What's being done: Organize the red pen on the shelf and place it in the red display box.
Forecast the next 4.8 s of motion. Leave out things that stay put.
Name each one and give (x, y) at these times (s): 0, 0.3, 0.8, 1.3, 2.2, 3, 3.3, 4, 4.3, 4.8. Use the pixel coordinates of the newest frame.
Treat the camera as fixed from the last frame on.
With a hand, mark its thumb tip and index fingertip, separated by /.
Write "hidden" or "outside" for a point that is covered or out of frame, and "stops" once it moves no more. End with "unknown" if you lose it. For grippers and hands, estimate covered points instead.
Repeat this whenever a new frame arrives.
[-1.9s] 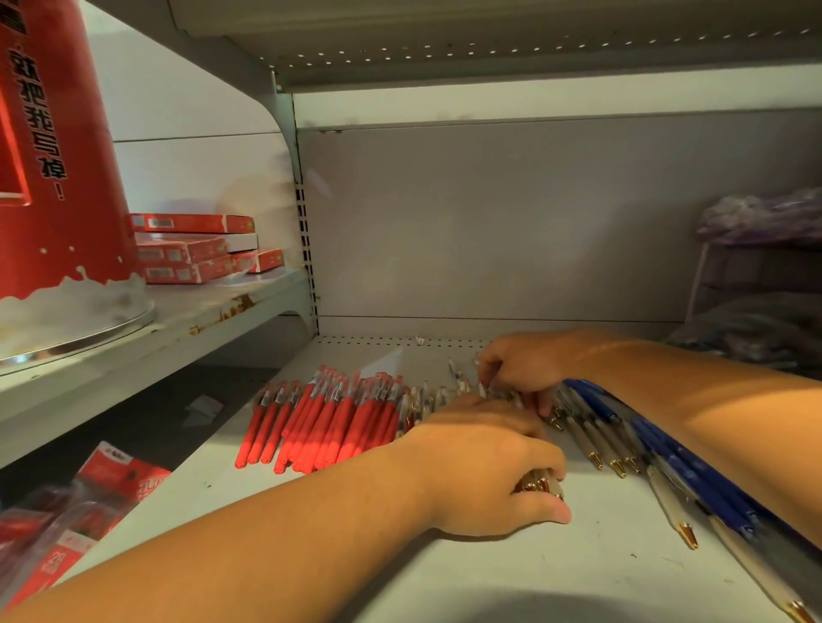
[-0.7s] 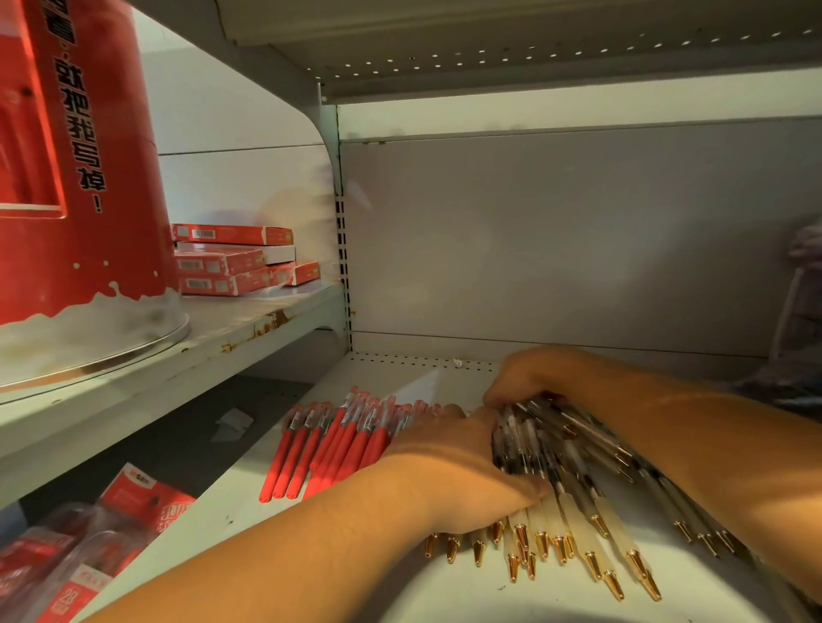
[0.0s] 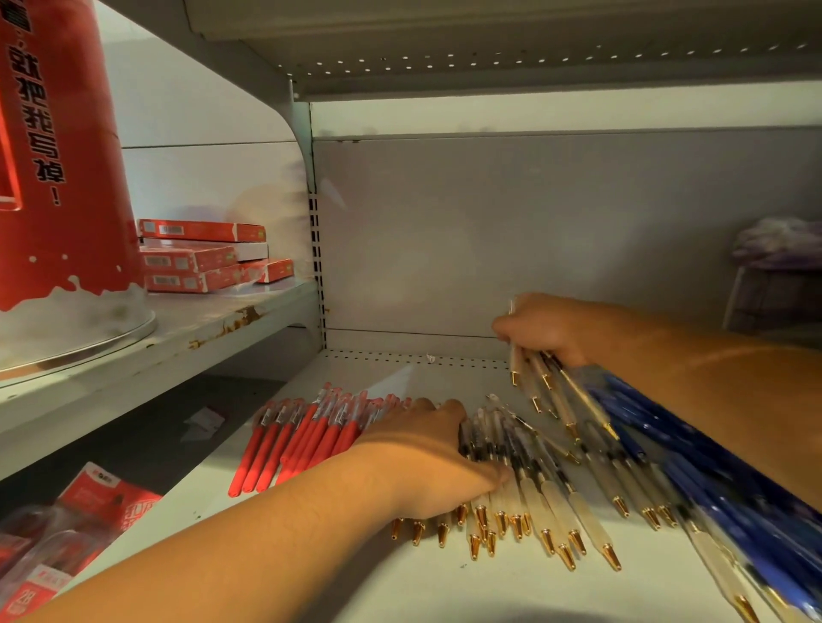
pile of beige gold-tipped pens: (507, 495) (504, 500) (511, 493) (542, 509) (536, 516) (557, 530) (556, 538) (559, 542) (588, 531) (589, 507)
handful of beige pens: (546, 379) (582, 461) (609, 503) (616, 513) hidden hidden hidden hidden hidden hidden
beige gold-tipped pen: hidden hidden hidden hidden hidden hidden hidden (549, 366) (590, 401) (604, 489)
left hand: (512, 465)/(474, 411) (503, 429)/(479, 408) (563, 438)/(549, 427) (611, 469)/(561, 471) (600, 493)/(548, 421) (605, 505)/(569, 463) (625, 526)/(566, 456) (673, 530)/(583, 501) outside/(561, 493) (643, 569)/(577, 479)
right hand: (503, 337)/(509, 347) (496, 413)/(504, 422) (581, 483)/(553, 425) (603, 440)/(598, 435) (603, 465)/(566, 452) (550, 415)/(544, 415) (529, 411)/(538, 406) (541, 397)/(549, 400) (577, 376)/(580, 385) (571, 454)/(582, 460)

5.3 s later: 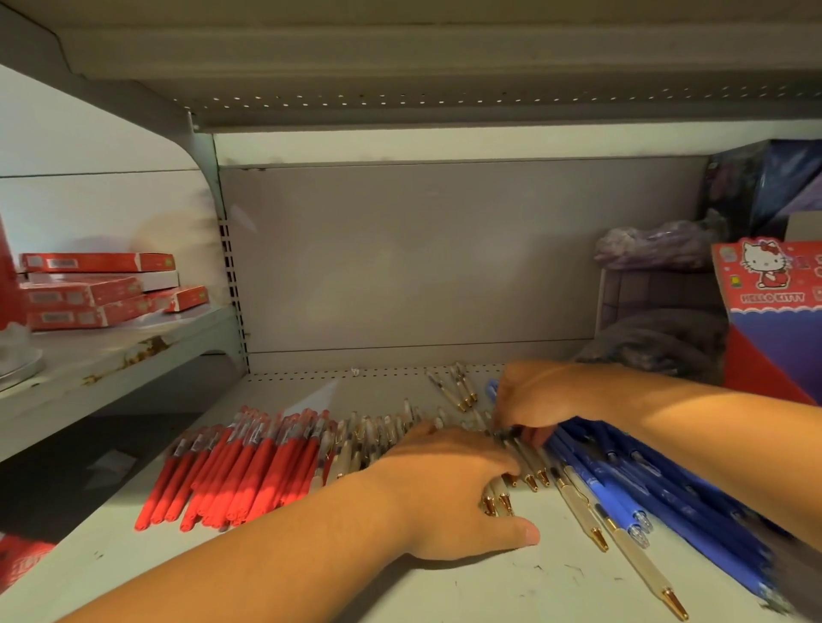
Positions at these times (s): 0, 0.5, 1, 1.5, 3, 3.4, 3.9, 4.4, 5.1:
pile of beige gold-tipped pens: (372, 439) (367, 438) (357, 432) (468, 463) (441, 496) (437, 497) (439, 495) (441, 512) (487, 480)
small bunch of beige pens: (527, 456) (507, 459) (498, 476) (473, 457) hidden hidden hidden hidden hidden
few beige pens: (453, 388) (453, 388) (453, 388) (453, 388) (461, 385) (521, 416) (489, 454) hidden hidden
pair of beige pens: (610, 529) (610, 529) (610, 529) (610, 529) (610, 529) (610, 529) (610, 529) (590, 509) (573, 537)
left hand: (539, 523)/(520, 468) (528, 508)/(504, 477) (521, 521)/(491, 427) (514, 489)/(484, 411) (447, 446)/(448, 430) (460, 433)/(452, 436) (481, 447)/(470, 434) (551, 487)/(534, 443) (529, 514)/(521, 478)
right hand: (492, 425)/(503, 428) (481, 436)/(496, 434) (475, 445)/(472, 430) (477, 429)/(456, 398) (443, 386)/(439, 390) (498, 416)/(502, 423) (489, 428)/(487, 437) (543, 431)/(553, 450) (526, 506)/(545, 514)

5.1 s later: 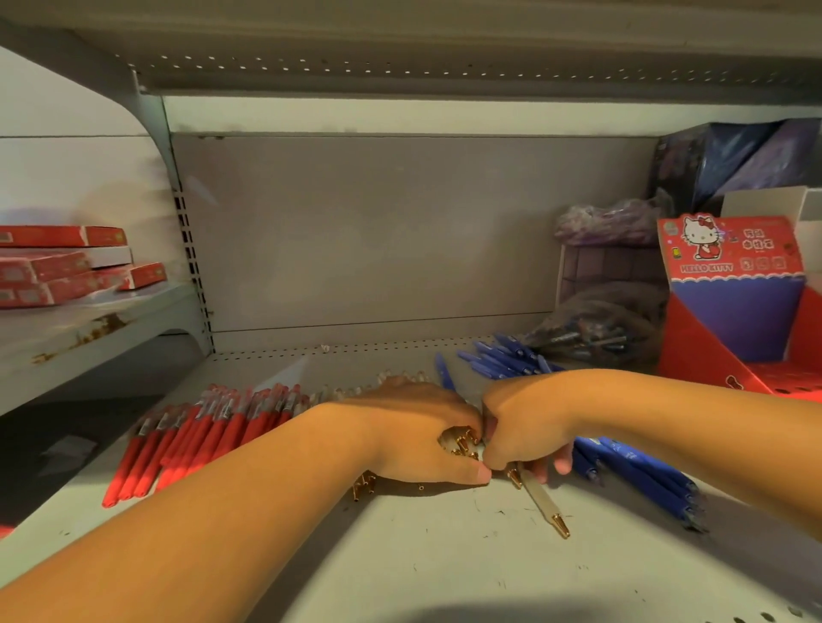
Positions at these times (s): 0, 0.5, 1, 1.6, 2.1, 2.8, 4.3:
pile of beige gold-tipped pens: (456, 441) (453, 440) (457, 436) (352, 401) (356, 410) (355, 405) (360, 400)
pair of beige pens: (533, 488) (482, 360) (484, 397) (495, 455) (485, 452) (476, 439) hidden
left hand: (494, 468)/(487, 437) (490, 469)/(471, 445) (481, 462)/(462, 441) (506, 473)/(499, 431) (511, 477)/(486, 428) (517, 467)/(485, 414) (495, 458)/(477, 434)
right hand: (491, 461)/(508, 468) (461, 368)/(461, 352) (449, 385)/(442, 382) (486, 418)/(483, 417) (488, 429)/(482, 435) (491, 414)/(481, 424) (553, 391)/(562, 383)

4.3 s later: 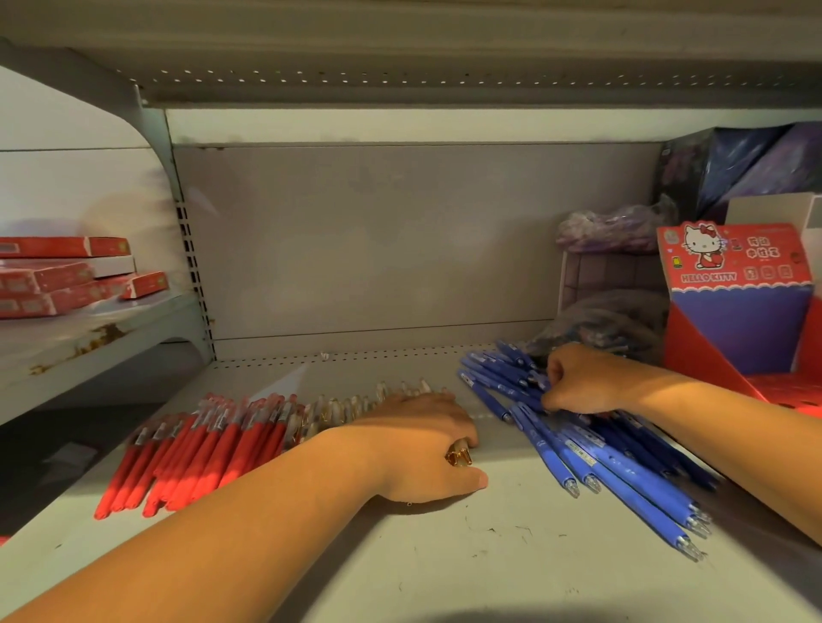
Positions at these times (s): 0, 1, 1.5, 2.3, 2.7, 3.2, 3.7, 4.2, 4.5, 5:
pile of beige gold-tipped pens: (353, 411) (344, 409) (342, 413) (337, 410) (340, 412) (343, 411) (434, 450) stops
handful of blue pens: (503, 379) (486, 370) (480, 367) (463, 356) (465, 343) (496, 428) (490, 433) stops
left hand: (488, 472)/(471, 447) (507, 460)/(466, 445) (517, 485)/(510, 438) (490, 477)/(469, 449) (485, 474)/(469, 453) (511, 452)/(467, 437) (481, 380)/(454, 367) (455, 380)/(441, 376) (442, 378)/(441, 380) (460, 372)/(443, 379)
right hand: (550, 402)/(559, 394) (466, 387)/(494, 377) (474, 390)/(483, 358) (474, 382)/(477, 360) (481, 373)/(481, 361) (494, 408)/(501, 419) (505, 416)/(487, 413) (514, 396)/(493, 405) (529, 391)/(507, 401) (514, 483)/(498, 423)

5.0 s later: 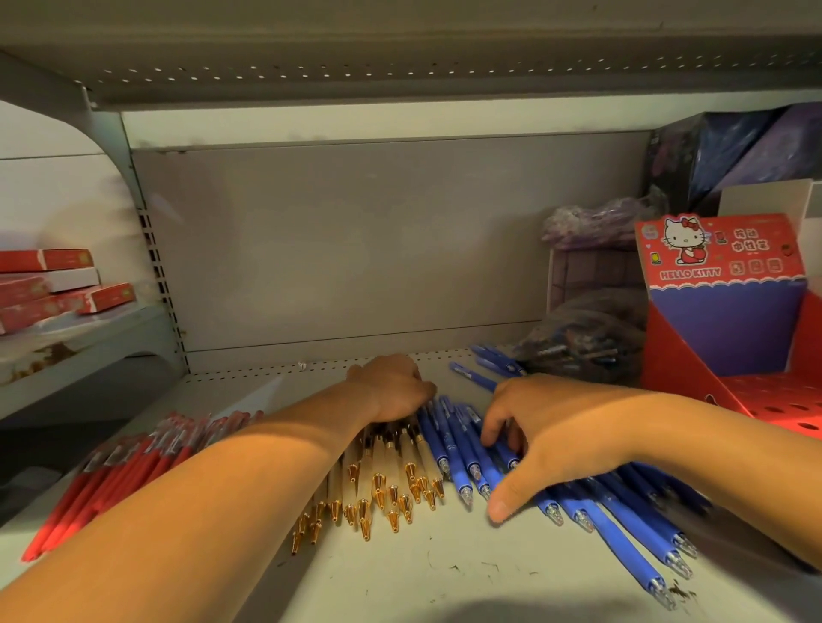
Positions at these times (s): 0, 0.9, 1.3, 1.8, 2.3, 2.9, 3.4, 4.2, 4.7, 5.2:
handful of blue pens: (456, 450) (455, 447) (469, 461) (470, 469) (470, 470) (465, 458) (464, 462) (463, 455) (465, 454) (471, 461)
bunch of blue pens: (623, 504) (623, 504) (623, 504) (615, 489) (598, 487) (522, 431) (511, 442) (508, 444) stops
blue pen: hidden hidden hidden hidden hidden (612, 521) (612, 521) (612, 521) (612, 521) (600, 506)
left hand: (437, 382)/(421, 389) (462, 389)/(449, 402) (521, 412)/(481, 398) (511, 440)/(490, 419) (512, 436)/(494, 405) (459, 381)/(465, 381) (476, 390)/(463, 368) (483, 371)/(465, 378) (505, 387)/(490, 396) (507, 403)/(489, 404)
right hand: (482, 513)/(472, 440) (448, 501)/(461, 443) (512, 472)/(537, 418) (553, 489)/(577, 427) (540, 469)/(558, 455) (493, 422)/(497, 419) (507, 434)/(491, 418) (522, 517)/(484, 424) (495, 484)/(485, 430) (557, 487)/(541, 443)

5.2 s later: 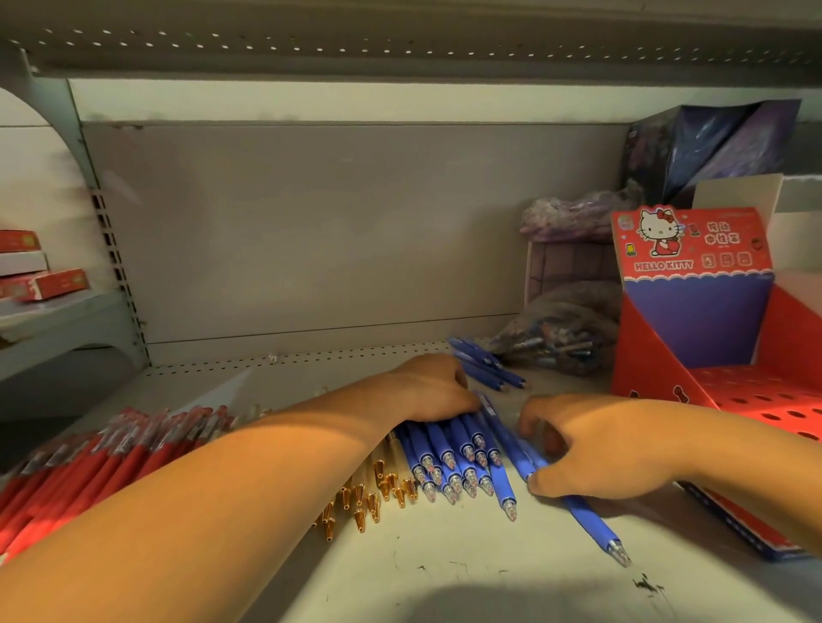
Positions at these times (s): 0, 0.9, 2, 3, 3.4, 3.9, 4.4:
handful of blue pens: (443, 456) (450, 456) (446, 461) (423, 449) (423, 449) (423, 449) (437, 448)
bunch of blue pens: (475, 439) (479, 447) (485, 455) (468, 445) (468, 445) (468, 445) (475, 440)
blue pen: (572, 501) (537, 495) (528, 471) (528, 471) (528, 471) (528, 471) (532, 483)
few blue pens: (484, 364) (484, 364) (449, 356) (459, 349) (441, 353) (432, 400) (463, 417)
left hand: (481, 396)/(464, 398) (491, 401)/(477, 386) (488, 423)/(498, 410) (450, 352)/(436, 372) (443, 339)/(449, 343) (416, 374)/(409, 380) (447, 376)/(421, 350)
right hand: (529, 482)/(514, 436) (487, 487)/(478, 417) (455, 369)/(450, 373) (463, 380)/(472, 352) (421, 385)/(434, 352) (452, 403)/(431, 414) (485, 436)/(491, 424)

